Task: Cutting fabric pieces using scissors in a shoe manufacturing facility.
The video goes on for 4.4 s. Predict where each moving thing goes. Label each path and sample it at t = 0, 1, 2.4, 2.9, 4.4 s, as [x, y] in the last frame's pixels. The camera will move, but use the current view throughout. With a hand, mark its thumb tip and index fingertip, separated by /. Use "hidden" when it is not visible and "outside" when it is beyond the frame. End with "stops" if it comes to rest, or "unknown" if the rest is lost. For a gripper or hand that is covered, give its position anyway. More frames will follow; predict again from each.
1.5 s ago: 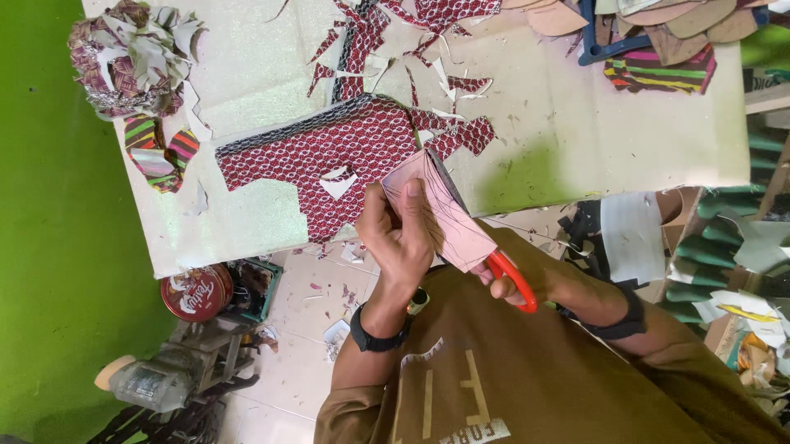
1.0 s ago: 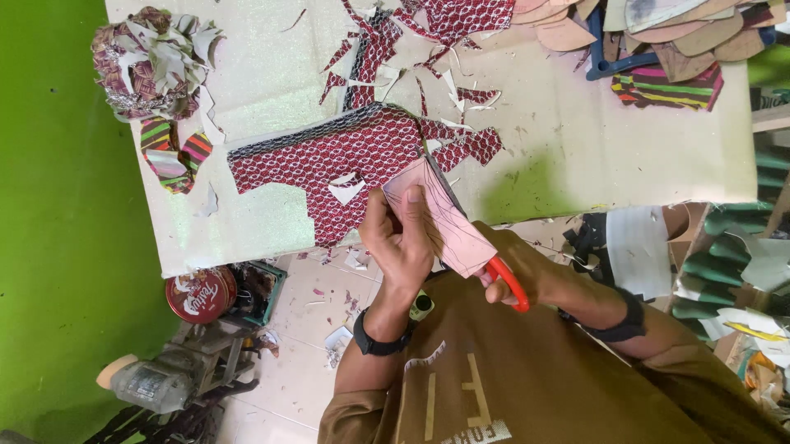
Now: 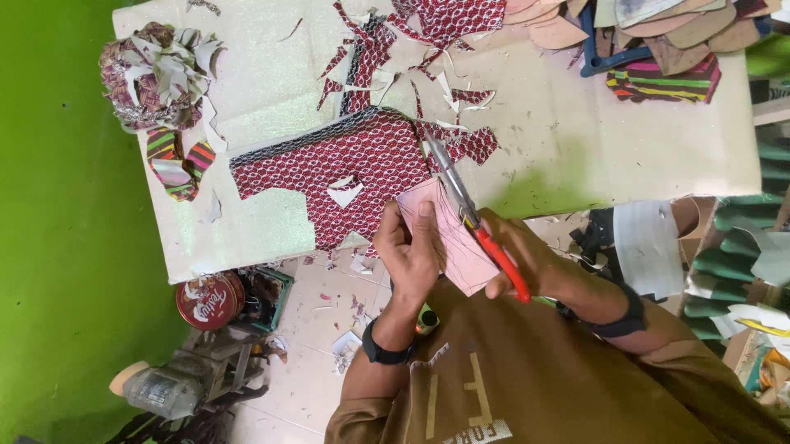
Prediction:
scissors with red and yellow handles: [474, 226] [482, 234] [444, 188] [400, 179] [388, 195]
pink curved pattern template: [449, 239] [452, 239] [404, 232] [346, 226] [341, 218]
large red patterned fabric sheet: [343, 168] [350, 166] [336, 170] [274, 151] [284, 180]
left hand: [425, 206]/[425, 216] [428, 205]/[430, 207] [375, 204]/[377, 206] [312, 197]/[297, 180] [302, 154]/[301, 159]
right hand: [489, 297]/[466, 230] [506, 305]/[458, 232] [454, 208]/[459, 188] [412, 195]/[412, 171] [368, 149]/[361, 141]

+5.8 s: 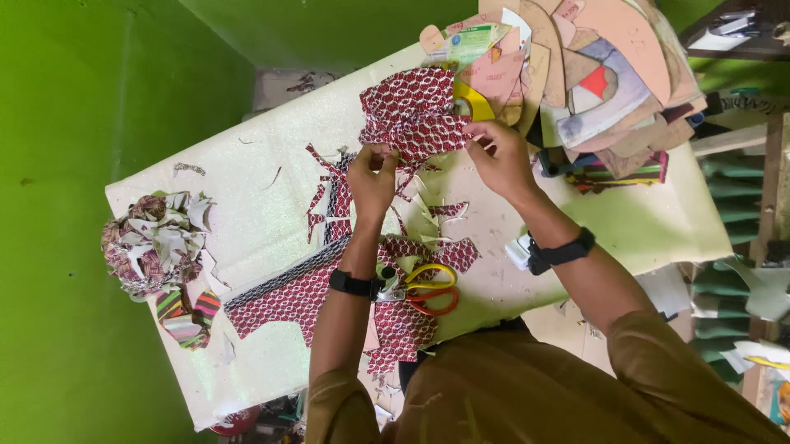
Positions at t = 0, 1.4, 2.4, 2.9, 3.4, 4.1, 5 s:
pink curved pattern template: [372, 328] [372, 328] [372, 328] [348, 307] [382, 309] [392, 305] [395, 302]
large red patterned fabric sheet: [309, 302] [309, 302] [304, 293] [296, 290] [313, 291] [318, 294] [309, 302]
white fabric scrap strip: [342, 284] [342, 284] [342, 284] [342, 284] [334, 295] [231, 280] [231, 280]
left hand: [392, 152]/[389, 151] [260, 336]/[263, 330] [292, 374]/[295, 367] [304, 341]/[282, 322] [314, 329]/[315, 328] [299, 347]/[290, 336] [324, 369]/[320, 358]
right hand: [468, 142]/[466, 128] [441, 266]/[440, 250] [367, 344]/[369, 330] [342, 314]/[334, 288] [389, 312]/[397, 308] [401, 309]/[407, 303] [403, 305]/[409, 298]

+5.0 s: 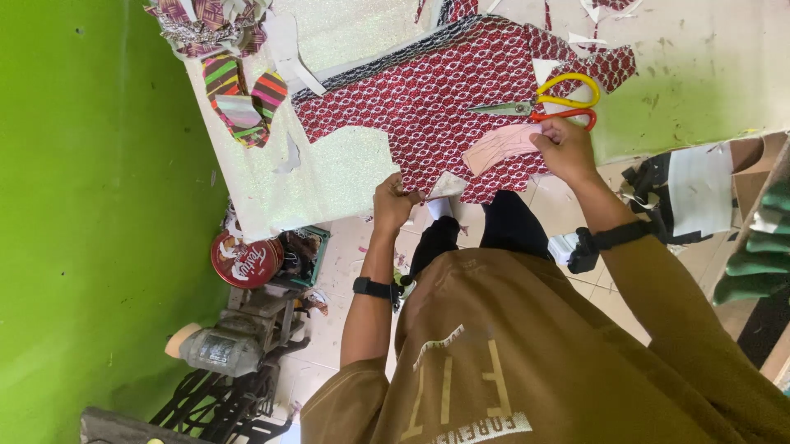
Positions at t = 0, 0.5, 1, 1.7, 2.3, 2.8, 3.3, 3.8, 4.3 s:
pink curved pattern template: [500, 146] [454, 143] [437, 148] [436, 154] stops
large red patterned fabric sheet: [426, 109] [432, 93] [445, 83] [450, 84] stops
left hand: [423, 193]/[420, 181] [408, 186]/[418, 174] [402, 185]/[415, 176] [414, 193]/[423, 177] [415, 188]/[423, 177] [425, 181]/[425, 176] stops
right hand: [532, 137]/[538, 132] [481, 117]/[477, 113] [461, 119]/[457, 113] [459, 124]/[456, 119] [457, 123]/[452, 116] stops

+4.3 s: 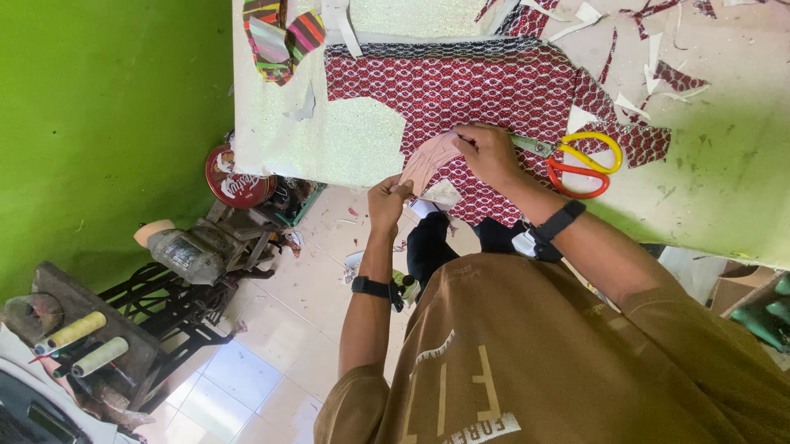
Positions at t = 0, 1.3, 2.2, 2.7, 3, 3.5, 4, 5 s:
scissors with red and yellow handles: [553, 152] [553, 152] [553, 152] [553, 152] [553, 152] [552, 156] [548, 167] [548, 296]
pink curved pattern template: [427, 160] [433, 162] [437, 163] [430, 167] [430, 164] [437, 165] [434, 173] [506, 119]
large red patterned fabric sheet: [467, 99] [468, 105] [468, 103] [460, 102] [457, 103] [468, 110] [464, 108] [556, 62]
left hand: [409, 182]/[410, 177] [429, 162]/[426, 165] [437, 164]/[433, 161] [434, 163]/[431, 161] [431, 159]/[429, 154] [439, 160]/[435, 153] [437, 167]/[438, 165] [502, 112]/[492, 68]
right hand: [454, 141]/[454, 129] [456, 145]/[457, 134] [457, 146]/[457, 138] [454, 148]/[458, 135] [507, 166]/[505, 149] [567, 188]/[571, 162] [568, 199]/[576, 164] [538, 375]/[528, 295]

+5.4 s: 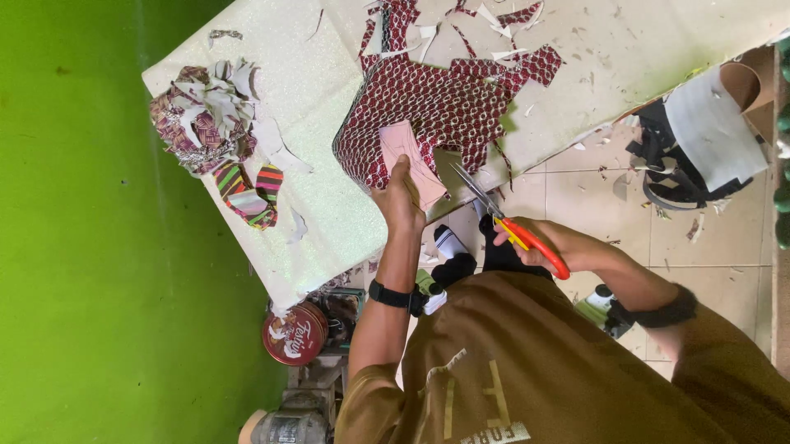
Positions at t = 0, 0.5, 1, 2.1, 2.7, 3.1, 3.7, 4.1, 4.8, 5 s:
scissors with red and yellow handles: [496, 215] [466, 214] [465, 216] [455, 210] [452, 207] [450, 205] [451, 208] [449, 207] stops
pink curved pattern template: [411, 164] [409, 172] [413, 175] [420, 193] [415, 191] [417, 193] [416, 192] [418, 193] stops
large red patterned fabric sheet: [422, 109] [408, 112] [407, 111] [414, 127] stops
left hand: [406, 160]/[378, 149] [403, 168]/[390, 161] [407, 171]/[408, 175] [416, 191]/[418, 198] [409, 186]/[404, 179] [410, 187]/[411, 190] [412, 189]/[414, 201] [411, 189]/[409, 184] [416, 192]/[409, 184] [417, 193]/[410, 185]
right hand: [525, 259]/[497, 240] [483, 253]/[466, 240] [485, 261]/[463, 242] [477, 239]/[452, 237] [485, 231]/[449, 235] [484, 227]/[448, 234] [468, 235]/[451, 236] [466, 231]/[447, 236] [447, 219]/[456, 234] [454, 220]/[459, 234]

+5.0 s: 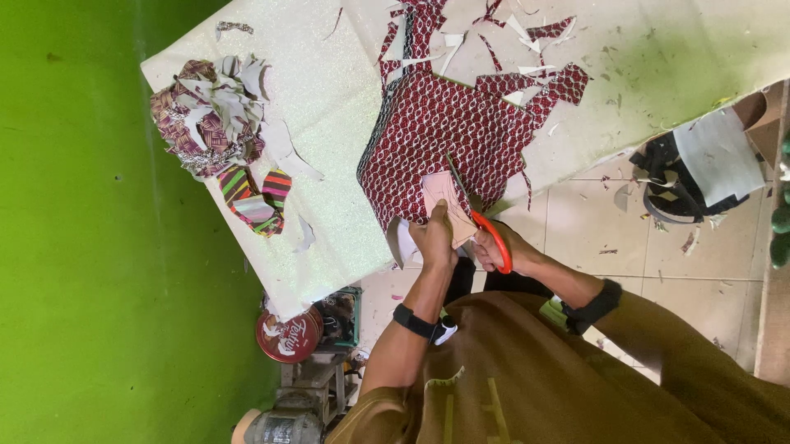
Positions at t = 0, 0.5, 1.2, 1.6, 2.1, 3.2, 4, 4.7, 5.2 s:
scissors with red and yellow handles: [472, 212] [474, 211] [490, 216] [512, 186] [473, 182] [475, 194] [526, 172] [517, 162] [514, 159]
pink curved pattern template: [447, 207] [447, 209] [446, 208] [450, 210] [458, 214] [453, 229] [463, 215] [475, 210] [473, 210]
left hand: [443, 203]/[435, 194] [444, 204]/[435, 193] [442, 204]/[431, 201] [447, 206]/[440, 204] [451, 209]/[445, 205] [435, 208]/[435, 215] [449, 193]/[443, 191] [459, 188]/[458, 195] [458, 188]/[457, 195]
right hand: [478, 233]/[482, 247] [472, 227]/[482, 249] [504, 235]/[499, 245] [502, 212]/[501, 199] [461, 219]/[469, 200] [481, 214]/[485, 217] [561, 166]/[541, 191] [554, 145]/[536, 179] [544, 162]/[541, 174]

